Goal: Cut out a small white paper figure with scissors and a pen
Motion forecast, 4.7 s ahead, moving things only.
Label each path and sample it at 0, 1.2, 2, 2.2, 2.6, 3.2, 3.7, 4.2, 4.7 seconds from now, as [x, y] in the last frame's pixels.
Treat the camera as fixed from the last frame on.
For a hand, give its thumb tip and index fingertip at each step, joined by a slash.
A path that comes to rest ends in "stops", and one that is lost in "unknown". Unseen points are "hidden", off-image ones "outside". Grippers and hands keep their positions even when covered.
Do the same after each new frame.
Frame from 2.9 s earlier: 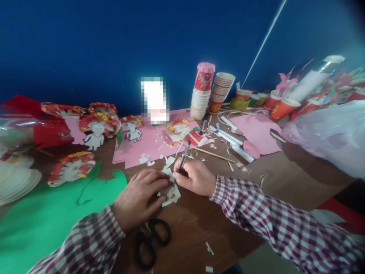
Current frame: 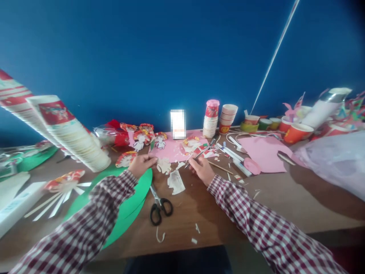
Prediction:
black and clear pen: [201, 154] [194, 162] [195, 160] [188, 176] [188, 175] [196, 162] [195, 163] stops
small white paper figure template: [164, 165] [171, 161] stops
left hand: [159, 158]/[158, 159] [179, 196]/[183, 190] [171, 172]/[169, 178] [168, 169]/[170, 173] [170, 169]/[172, 170] [175, 181]/[179, 180] stops
right hand: [189, 159]/[189, 164] [184, 169]/[183, 171] [184, 166]/[182, 167] [185, 167]/[179, 164] [185, 167]/[179, 163] [187, 168]/[188, 172] [185, 171]/[186, 175] stops

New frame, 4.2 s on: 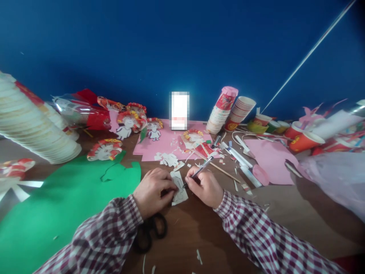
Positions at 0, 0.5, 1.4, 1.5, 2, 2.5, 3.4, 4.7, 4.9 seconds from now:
black and clear pen: [199, 170] [199, 171] [205, 166] [209, 167] [202, 170] [199, 171] [198, 173] [202, 167] [205, 164]
left hand: [173, 190]/[178, 190] [173, 191]/[178, 190] [173, 189]/[178, 187] [171, 183]/[175, 180] [172, 184]/[176, 183] [174, 192]/[178, 193] [174, 192]/[178, 193] [175, 192]/[178, 191] [171, 181]/[176, 176]
right hand: [188, 178]/[188, 182] [187, 178]/[188, 183] [191, 170]/[191, 174] [193, 169]/[190, 171] [188, 180]/[191, 186] [185, 184]/[187, 188] [184, 184]/[186, 188] [188, 178]/[190, 183] [196, 166]/[194, 170]

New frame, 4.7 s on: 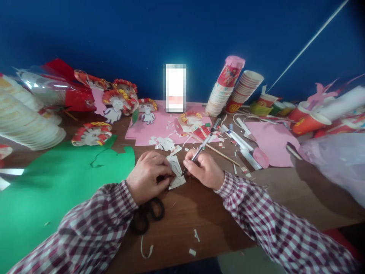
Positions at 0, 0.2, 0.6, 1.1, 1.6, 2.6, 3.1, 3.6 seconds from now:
black and clear pen: [200, 150] [203, 146] [205, 156] [205, 152] [208, 148] [216, 147] stops
white paper piece with traced outline: [176, 173] [174, 173] [174, 173] [175, 173] [174, 178] [171, 180] [161, 173] [136, 161]
left hand: [171, 176]/[174, 175] [167, 165]/[172, 161] [156, 153]/[157, 151] [168, 165]/[160, 170] [167, 166]/[165, 169] [172, 174]/[169, 171] [158, 169]/[154, 163] [138, 152]/[132, 155]
right hand: [184, 162]/[188, 167] [193, 149]/[192, 153] [199, 147]/[192, 138] [207, 142]/[200, 132] [217, 141]/[211, 128] [183, 159]/[181, 163] [191, 156]/[186, 164] [187, 160]/[187, 151]

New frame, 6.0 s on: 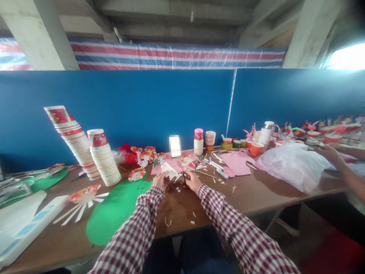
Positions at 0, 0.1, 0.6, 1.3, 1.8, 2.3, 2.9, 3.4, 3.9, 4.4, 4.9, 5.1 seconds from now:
black-handled scissors: [183, 177] [183, 176] [184, 168] [179, 178] stops
white paper piece with traced outline: [170, 170] [170, 169] [169, 163] [165, 163] [169, 165] stops
right hand: [180, 178]/[179, 172] [180, 177]/[179, 172] [179, 168]/[180, 166] [175, 180]/[176, 177] [175, 178]/[176, 176] [175, 178]/[176, 176] [176, 177]/[176, 176] [176, 178]/[176, 176] [176, 179]/[175, 177] [176, 180]/[176, 177] [178, 178]/[177, 177] [178, 177]/[177, 176]

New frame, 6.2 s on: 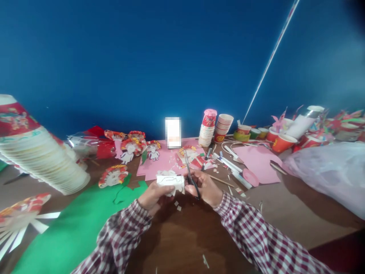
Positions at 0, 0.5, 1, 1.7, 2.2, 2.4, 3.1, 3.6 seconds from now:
black-handled scissors: [191, 178] [193, 175] [188, 182] [188, 181] [187, 182] [186, 182] [186, 197] [186, 199]
white paper piece with traced outline: [171, 182] [174, 176] [169, 180] [169, 179] [168, 179] [164, 177] [149, 170] [155, 172]
left hand: [176, 186]/[177, 180] [168, 175]/[173, 176] [178, 185]/[177, 178] [178, 186]/[177, 178] [177, 185]/[176, 177] [173, 181]/[172, 176] [158, 172]/[153, 173] [164, 175]/[160, 176]
right hand: [184, 192]/[184, 178] [184, 184]/[187, 168] [180, 189]/[184, 169] [180, 188]/[184, 170] [178, 189]/[182, 172] [179, 190]/[182, 177] [178, 205]/[178, 197] [178, 204]/[178, 197]

